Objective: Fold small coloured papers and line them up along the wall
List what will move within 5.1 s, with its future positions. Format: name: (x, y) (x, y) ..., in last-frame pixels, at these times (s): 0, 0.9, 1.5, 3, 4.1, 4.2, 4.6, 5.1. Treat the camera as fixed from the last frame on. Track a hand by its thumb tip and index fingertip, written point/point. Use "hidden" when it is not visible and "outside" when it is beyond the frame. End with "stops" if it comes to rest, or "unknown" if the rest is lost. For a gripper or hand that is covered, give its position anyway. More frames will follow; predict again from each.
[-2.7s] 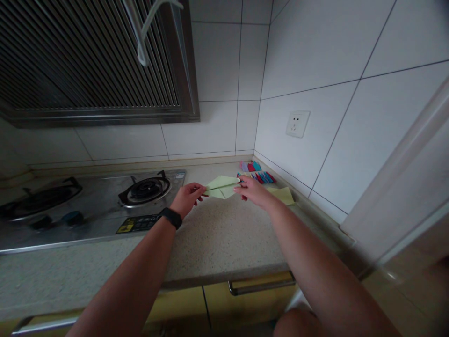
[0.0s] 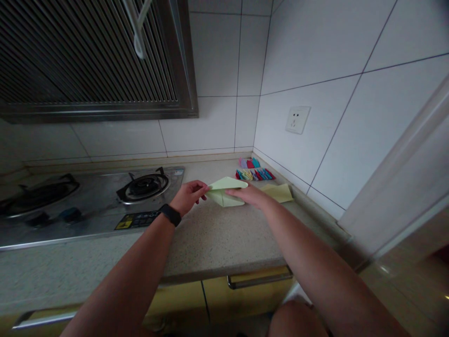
light green folded paper: (225, 191) (224, 190) (222, 188) (224, 184) (223, 184) (223, 183) (221, 185) (219, 182)
left hand: (210, 188)/(207, 190) (210, 193)/(209, 192) (207, 190)/(206, 191) (206, 188)/(205, 185) (201, 181)/(202, 181) (203, 184)/(202, 181) (202, 183)/(201, 181) (201, 181)/(200, 177)
right hand: (226, 192)/(225, 187) (228, 193)/(224, 187) (230, 188)/(228, 184) (236, 181)/(234, 178) (238, 179)/(235, 177) (238, 179)/(235, 177) (236, 177)/(232, 176) (234, 181)/(231, 179)

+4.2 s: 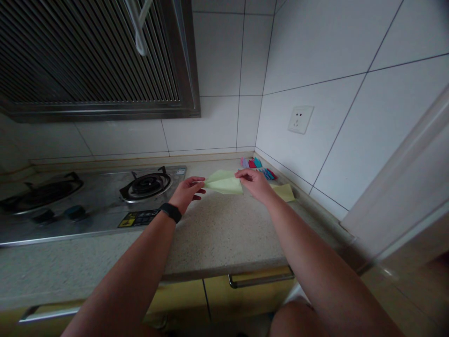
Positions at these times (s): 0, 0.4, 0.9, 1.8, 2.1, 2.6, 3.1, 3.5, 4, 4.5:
light green folded paper: (224, 183) (223, 185) (221, 182) (236, 177) (232, 181) (242, 177) (281, 176) (278, 177) (270, 189) (265, 194)
left hand: (205, 183)/(204, 181) (204, 183)/(203, 180) (203, 180)/(202, 177) (201, 180)/(204, 182) (195, 179)/(197, 182) (197, 182)/(198, 185) (201, 184)/(202, 187) (204, 188)/(206, 191) (211, 198)/(210, 202) (212, 199)/(210, 203)
right hand: (240, 179)/(237, 177) (238, 177)/(234, 176) (235, 181)/(233, 179) (246, 173)/(244, 174) (245, 175)/(241, 175) (259, 173)/(254, 172) (287, 181)/(285, 180) (291, 175)/(289, 175) (287, 184)/(283, 183) (269, 194)/(265, 192)

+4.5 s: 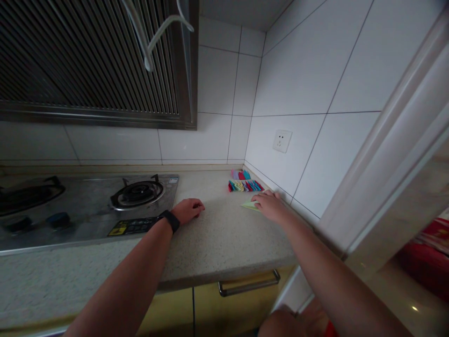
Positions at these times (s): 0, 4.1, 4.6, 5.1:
light green folded paper: (253, 204) (265, 207) stops
right hand: (256, 204)/(253, 202) (244, 221)/(240, 221) stops

